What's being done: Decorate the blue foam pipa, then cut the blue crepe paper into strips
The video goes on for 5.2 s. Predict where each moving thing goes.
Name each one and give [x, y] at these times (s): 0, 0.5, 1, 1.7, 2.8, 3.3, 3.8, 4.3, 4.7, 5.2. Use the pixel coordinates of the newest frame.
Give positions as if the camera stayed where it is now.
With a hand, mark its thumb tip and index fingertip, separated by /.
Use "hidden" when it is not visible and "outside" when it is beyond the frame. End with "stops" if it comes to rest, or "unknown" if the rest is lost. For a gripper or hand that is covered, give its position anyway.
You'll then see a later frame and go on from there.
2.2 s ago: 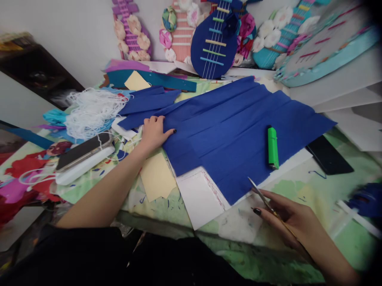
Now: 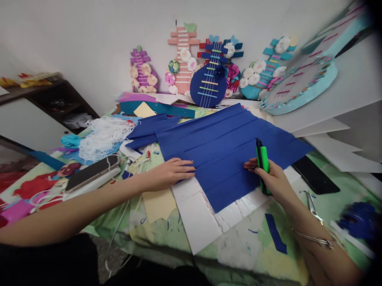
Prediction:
green utility knife: [263, 167] [265, 169] [265, 169] [264, 168] [264, 168] [264, 169] [262, 169] [265, 170] [229, 171] [228, 173]
pale yellow card template: [159, 203] [159, 203] [159, 203] [159, 203] [159, 203] [159, 203] [157, 199] [158, 192] [215, 185] [215, 188]
left hand: [181, 176]/[197, 179] [184, 193]/[194, 179] [171, 155]/[172, 150] [167, 155]/[169, 153] [181, 179]/[193, 176] [180, 181]/[194, 177] [157, 200]/[151, 181] [153, 174]/[152, 180] [205, 168]/[206, 171] [193, 173]/[197, 174]
right hand: [251, 167]/[250, 161] [253, 168]/[252, 161] [253, 168]/[252, 162] [252, 169]/[251, 162] [252, 169]/[251, 162] [253, 169]/[251, 163] [251, 169]/[251, 163] [250, 170]/[251, 164] [220, 180]/[221, 176] [221, 184]/[223, 178]

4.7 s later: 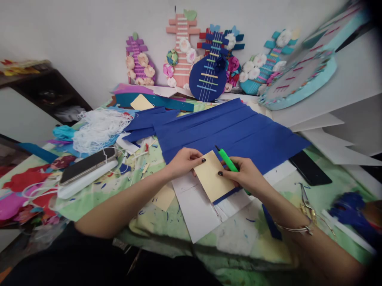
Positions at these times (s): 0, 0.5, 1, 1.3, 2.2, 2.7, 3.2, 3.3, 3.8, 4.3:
left hand: [205, 160]/[206, 164] [193, 165]/[197, 166] [197, 169]/[199, 169] [198, 170]/[199, 169] [199, 170]/[199, 169] [198, 170]/[199, 169] [199, 170]/[199, 170] [199, 171]/[199, 170] [199, 170]/[200, 170] [192, 162]/[199, 165]
right hand: [220, 171]/[221, 168] [221, 176]/[222, 171] [224, 176]/[221, 170] [225, 177]/[221, 171] [225, 178]/[223, 172] [225, 178]/[223, 173] [224, 178]/[224, 173] stops

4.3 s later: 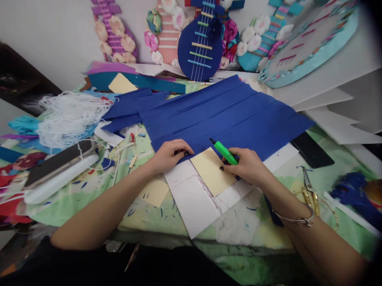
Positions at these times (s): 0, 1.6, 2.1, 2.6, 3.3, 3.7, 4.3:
green utility knife: [226, 154] hidden hidden [326, 146] [251, 151] [253, 156] [252, 156]
left hand: [186, 151]/[193, 154] [225, 182]/[217, 162] [225, 183]/[217, 162] stops

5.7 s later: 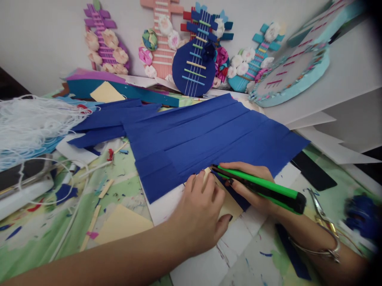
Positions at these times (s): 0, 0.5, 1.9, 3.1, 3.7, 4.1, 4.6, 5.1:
green utility knife: [263, 187] [265, 187] [267, 193] [269, 195] [268, 192] [268, 194] [270, 199] [273, 202]
right hand: [232, 179]/[222, 167] [233, 180]/[222, 168] [236, 184]/[224, 173] [238, 185]/[226, 174] [239, 186]/[227, 176] [242, 191]/[228, 175] [242, 191]/[228, 178] [243, 192]/[230, 179]

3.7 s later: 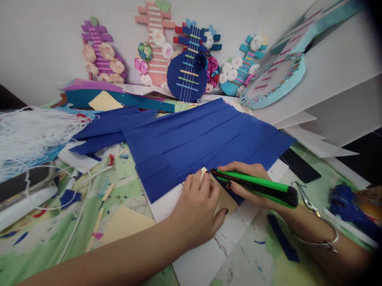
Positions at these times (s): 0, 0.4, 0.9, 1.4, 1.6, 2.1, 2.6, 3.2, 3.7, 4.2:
green utility knife: [257, 185] [257, 186] [259, 191] [262, 193] [262, 195] [267, 197] [269, 200] [270, 202] [272, 204] [278, 209]
right hand: [232, 182]/[221, 173] [235, 186]/[222, 173] [235, 186]/[222, 175] [236, 186]/[224, 176] [236, 188]/[223, 177] [239, 190]/[226, 178] [241, 192]/[227, 180] [243, 195]/[229, 183] [244, 196]/[230, 185] [249, 199]/[234, 187]

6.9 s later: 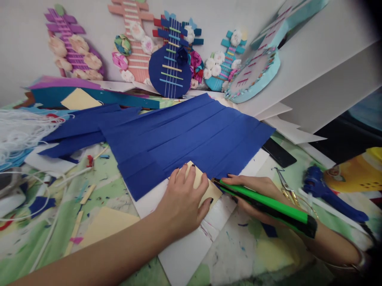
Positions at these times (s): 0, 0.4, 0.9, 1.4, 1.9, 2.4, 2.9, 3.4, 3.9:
green utility knife: [266, 204] [269, 207] [270, 208] [272, 209] [273, 211] [276, 213] [279, 215] stops
right hand: [241, 195]/[225, 183] [243, 195]/[227, 184] [244, 197]/[228, 185] [244, 198]/[229, 187] [245, 201]/[230, 187] [248, 201]/[231, 189] [250, 204]/[234, 189] [252, 204]/[234, 192] [253, 205]/[235, 192]

